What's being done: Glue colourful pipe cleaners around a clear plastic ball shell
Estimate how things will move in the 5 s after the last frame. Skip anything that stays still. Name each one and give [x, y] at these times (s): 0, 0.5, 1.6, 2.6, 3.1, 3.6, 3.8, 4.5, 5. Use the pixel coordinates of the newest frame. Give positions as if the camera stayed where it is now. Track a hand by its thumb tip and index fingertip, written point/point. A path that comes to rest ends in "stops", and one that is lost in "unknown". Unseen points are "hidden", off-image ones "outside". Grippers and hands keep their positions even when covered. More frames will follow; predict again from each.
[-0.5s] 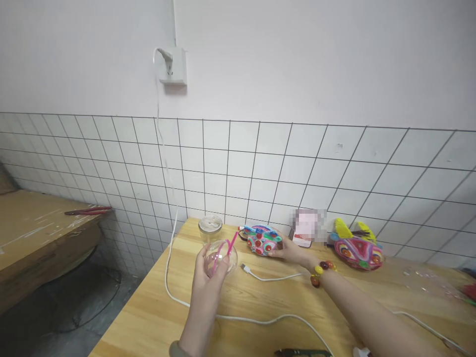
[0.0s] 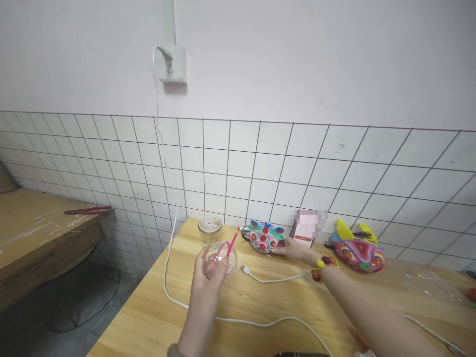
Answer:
multicoloured pipe cleaner ornament with blue ears: [263, 237] [264, 236] [264, 231] [250, 233] [236, 233] [254, 234] [251, 241] [254, 252] [254, 253]
right hand: [272, 237]/[269, 234] [297, 243]/[294, 239] [272, 238]/[269, 236] [275, 240]/[274, 231] [237, 239]/[238, 223] [265, 231]/[263, 227] [261, 242]/[260, 241] [275, 270]/[261, 266] [269, 271]/[260, 265]

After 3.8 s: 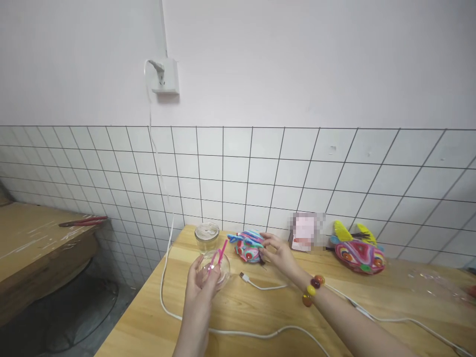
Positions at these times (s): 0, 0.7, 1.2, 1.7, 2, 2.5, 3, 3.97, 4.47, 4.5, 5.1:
clear plastic ball shell with pink pipe cleaner: [213, 271] [215, 271] [214, 271] [216, 271] [215, 271] [216, 275] [307, 348] outside outside outside outside
multicoloured pipe cleaner ornament with blue ears: [249, 247] [252, 259] [252, 260] [252, 254] [252, 253] [255, 258] stops
left hand: [217, 261]/[204, 255] [220, 261]/[206, 255] [218, 262]/[204, 255] [217, 262]/[205, 255] [219, 264]/[206, 255] [222, 266]/[212, 253] outside/[286, 292] outside/[315, 316] outside/[309, 314] outside/[304, 308] outside/[311, 322]
right hand: [259, 247]/[258, 247] [274, 276]/[260, 273] [268, 278]/[258, 272] [266, 266]/[255, 255] [270, 269]/[263, 262] [318, 318]/[304, 297] outside/[337, 324] outside/[330, 331] outside/[318, 317] outside/[318, 318] [358, 355]/[317, 318]

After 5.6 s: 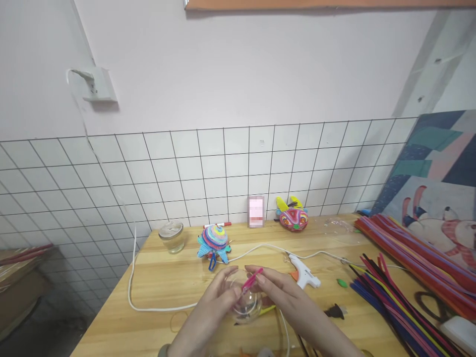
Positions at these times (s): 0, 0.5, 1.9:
clear plastic ball shell with pink pipe cleaner: [244, 297] [242, 294] [224, 267]
left hand: [240, 285]/[241, 268] [242, 285]/[238, 263] [213, 259]/[217, 246]
right hand: [255, 274]/[241, 270] [256, 276]/[252, 281] [256, 285]/[252, 271]

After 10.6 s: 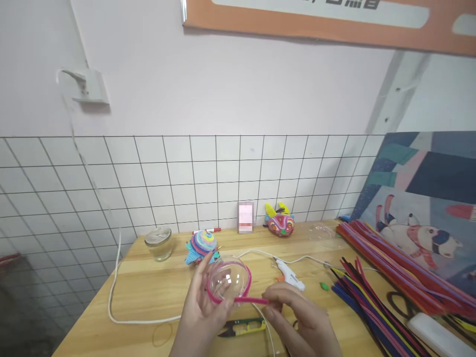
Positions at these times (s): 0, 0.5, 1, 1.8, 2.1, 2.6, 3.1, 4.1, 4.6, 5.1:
clear plastic ball shell with pink pipe cleaner: [228, 283] [239, 289] [243, 294] [246, 299] [241, 294] [242, 296] [240, 296] [241, 297] [248, 285] [247, 283]
left hand: [230, 287]/[211, 253] [241, 298]/[217, 258] [245, 306]/[219, 259] [238, 308]/[222, 258] [232, 287]/[220, 261] [235, 300]/[219, 258] [233, 293]/[221, 260] [231, 281]/[220, 267] [234, 284]/[223, 266] [236, 289]/[232, 301]
right hand: [266, 305]/[264, 306] [273, 298]/[274, 308] [268, 293]/[271, 305] [268, 305]/[267, 291] [269, 291]/[263, 285] [263, 290]/[265, 291] [261, 290]/[263, 292] [257, 286]/[251, 267] [262, 274]/[256, 263] [258, 281]/[261, 260]

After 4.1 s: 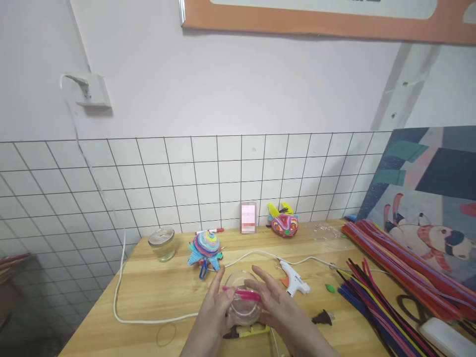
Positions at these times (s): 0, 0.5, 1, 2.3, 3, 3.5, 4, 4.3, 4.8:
clear plastic ball shell with pink pipe cleaner: [243, 298] [250, 286] [249, 285] [249, 287] [240, 289] [239, 290] [220, 277] [219, 278] [191, 266]
left hand: [233, 283]/[222, 268] [235, 286]/[225, 268] [237, 291]/[234, 303] [232, 292]/[235, 301] [235, 290]/[216, 259] [242, 291]/[216, 262] [211, 270]/[217, 258] [210, 269]/[216, 259] [189, 259]/[187, 251]
right hand: [259, 288]/[253, 269] [264, 275]/[258, 264] [261, 283]/[263, 262] [257, 293]/[266, 264] [261, 300]/[262, 265] [261, 298]/[261, 263] [262, 288]/[261, 288] [260, 293]/[260, 306] [283, 266]/[286, 269]

